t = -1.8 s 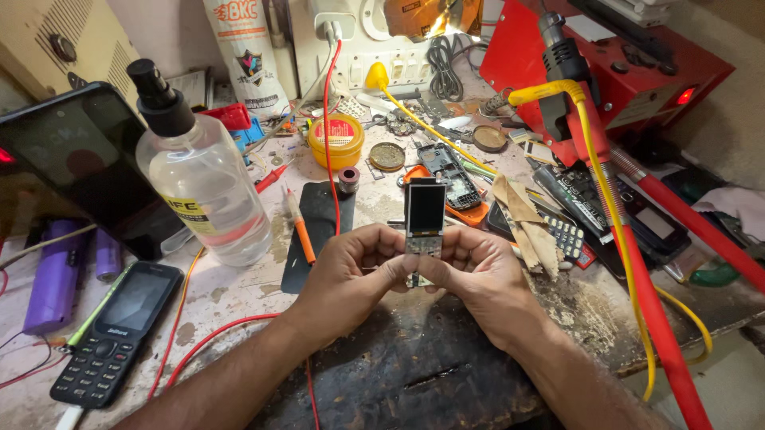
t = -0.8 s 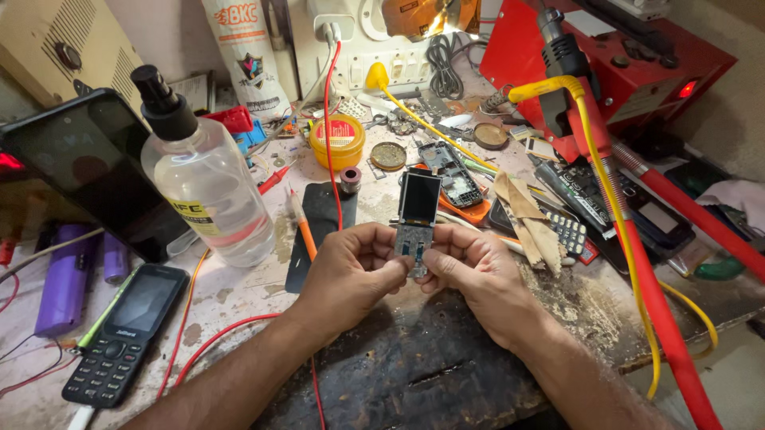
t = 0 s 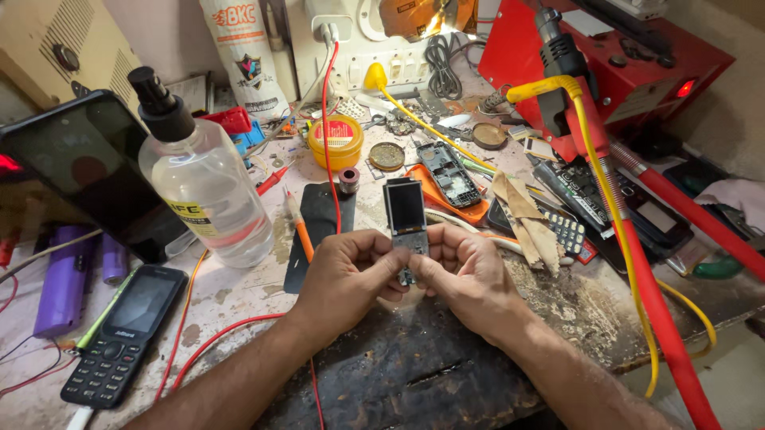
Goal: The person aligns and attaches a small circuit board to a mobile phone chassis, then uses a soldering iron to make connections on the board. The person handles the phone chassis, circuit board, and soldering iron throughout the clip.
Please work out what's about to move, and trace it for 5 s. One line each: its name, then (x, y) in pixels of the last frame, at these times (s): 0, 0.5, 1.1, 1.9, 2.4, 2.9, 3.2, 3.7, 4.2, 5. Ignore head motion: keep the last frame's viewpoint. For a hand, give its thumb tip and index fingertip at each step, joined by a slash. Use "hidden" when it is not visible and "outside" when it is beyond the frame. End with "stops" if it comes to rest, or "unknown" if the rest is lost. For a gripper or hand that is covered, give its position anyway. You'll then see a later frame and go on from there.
phone circuit board with screen: (408, 231) (408, 228) (405, 226) (391, 236) (386, 232) (392, 243) (393, 246) (403, 256) (399, 248) (385, 268)
white and orange toothbrush: (488, 236) (488, 236) (488, 236) (488, 236) (488, 236) (488, 236) (488, 236) (488, 236) (488, 236) (531, 215)
left hand: (403, 252)/(404, 262) (406, 258)/(406, 262) (409, 257)/(404, 259) (385, 234)/(382, 195) (397, 255)/(376, 182) (399, 263)/(395, 199) (400, 263)/(399, 205) (407, 276)/(415, 221) (406, 270)/(402, 223) (407, 291)/(385, 248)
right hand: (411, 260)/(406, 248) (413, 271)/(403, 244) (422, 257)/(410, 248) (405, 281)/(413, 245) (405, 288)/(423, 228) (417, 267)/(407, 238) (422, 267)/(423, 261) (411, 264)/(415, 257) (485, 210)/(479, 199) (512, 238)/(539, 210)

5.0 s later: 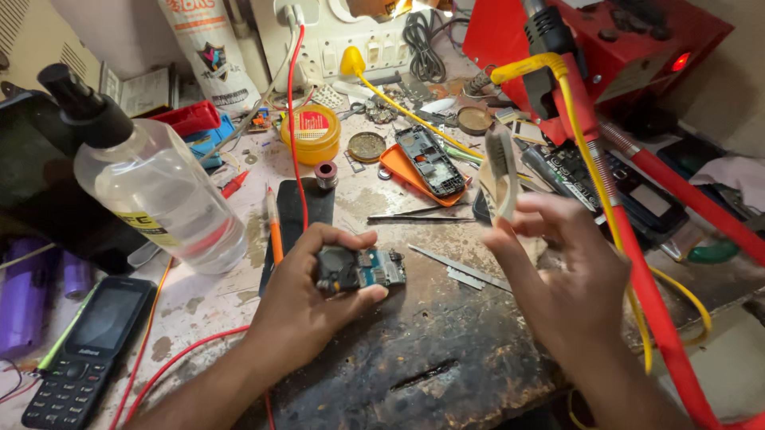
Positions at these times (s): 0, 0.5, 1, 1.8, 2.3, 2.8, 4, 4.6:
phone circuit board with screen: (361, 269) (362, 272) (362, 276) (359, 262) (351, 262) (347, 263) (348, 265) (353, 267)
white and orange toothbrush: (507, 209) (462, 309) (466, 305) (472, 267) (451, 260) stops
yellow soldering iron: (503, 73) (503, 73) (503, 73) (503, 73) (504, 64) (445, 73) (523, 274) (517, 275)
left hand: (384, 291)/(361, 247) (392, 291)/(365, 253) (388, 295)/(363, 257) (382, 281)/(357, 242) (375, 280)/(339, 238) stops
right hand: (491, 233)/(519, 202) (463, 328)/(455, 295) (482, 338)/(458, 303) (470, 281)/(463, 250) (487, 74)/(513, 64) (442, 65)/(448, 74) (551, 269)/(546, 264) (534, 269)/(526, 280)

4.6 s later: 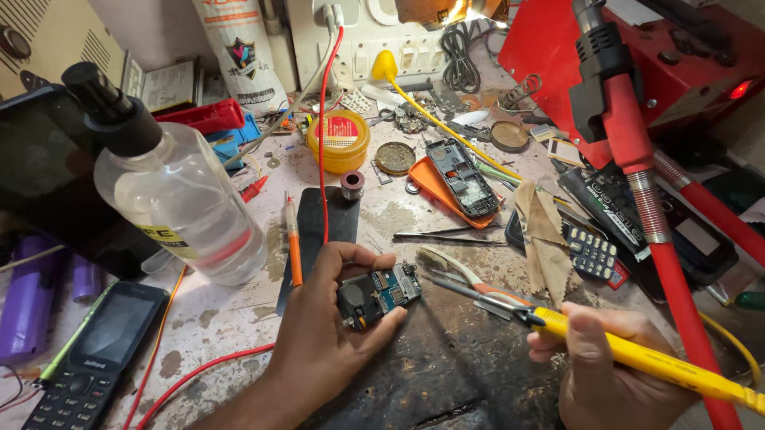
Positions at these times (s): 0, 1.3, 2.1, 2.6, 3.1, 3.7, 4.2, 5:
phone circuit board with screen: (379, 294) (368, 323) stops
yellow soldering iron: (571, 327) (535, 312) (515, 299) (512, 277) stops
left hand: (402, 313)/(371, 261) (376, 309)/(360, 274) (376, 312)/(361, 278) (376, 312)/(361, 278) (376, 311)/(355, 267) (376, 311)/(355, 267) (376, 312)/(356, 264) (376, 313)/(364, 277)
right hand: (581, 315)/(569, 323) (541, 288)/(544, 296) (522, 279)/(524, 284) (514, 258)/(517, 262) (519, 251)/(520, 260) (514, 254)/(516, 260) (515, 252)/(518, 259) (518, 254)/(521, 264)

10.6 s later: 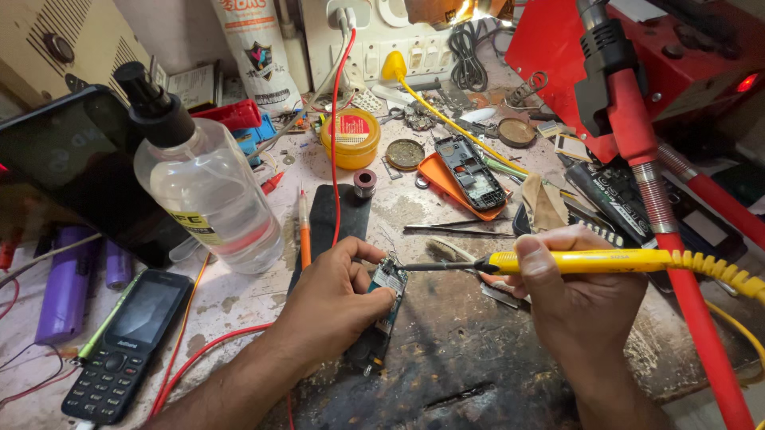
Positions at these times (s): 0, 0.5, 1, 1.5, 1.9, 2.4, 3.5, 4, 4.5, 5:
yellow soldering iron: (525, 262) (531, 264) (529, 265) (529, 263) (526, 263) (557, 163) (537, 171) (529, 250) (522, 250) (521, 248)
right hand: (527, 244)/(531, 251) (535, 245)/(537, 251) (532, 243)/(533, 253) (531, 242)/(536, 250) (525, 243)/(528, 253) (541, 152)/(547, 157) (534, 157)/(540, 171) (539, 222)/(539, 241) (525, 225)/(529, 238) (528, 223)/(528, 238)

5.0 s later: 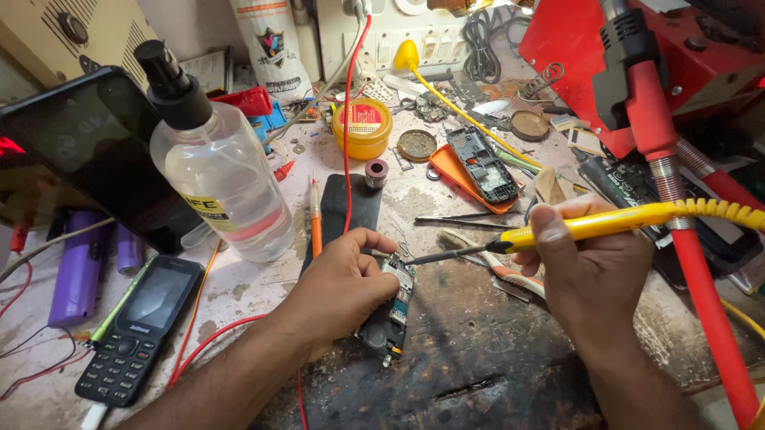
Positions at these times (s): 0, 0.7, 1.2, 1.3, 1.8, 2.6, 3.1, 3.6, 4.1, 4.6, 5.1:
phone circuit board with screen: (392, 306) (393, 307) (392, 307) (392, 307) (393, 306) (393, 307) (394, 306) (394, 306) (395, 301) (407, 266) (407, 274)
yellow soldering iron: (534, 235) (542, 233) (539, 236) (538, 236) (535, 235) (538, 235) (537, 233) (540, 236) (613, 197) (631, 16) (589, 48)
left hand: (395, 287)/(394, 255) (396, 287)/(391, 252) (396, 288)/(393, 255) (396, 288)/(393, 255) (397, 287)/(394, 254) (396, 287)/(393, 254) (397, 287)/(394, 254) (399, 289)/(396, 255) (403, 277)/(392, 245) (435, 311)/(416, 240) (404, 302)/(392, 233)
right hand: (543, 210)/(542, 225) (547, 207)/(545, 223) (545, 209)/(544, 225) (545, 209)/(543, 224) (542, 210)/(541, 225) (542, 210)/(543, 226) (542, 210)/(541, 225) (546, 209)/(544, 225) (647, 171)/(648, 178) outside (561, 50)/(583, 39)

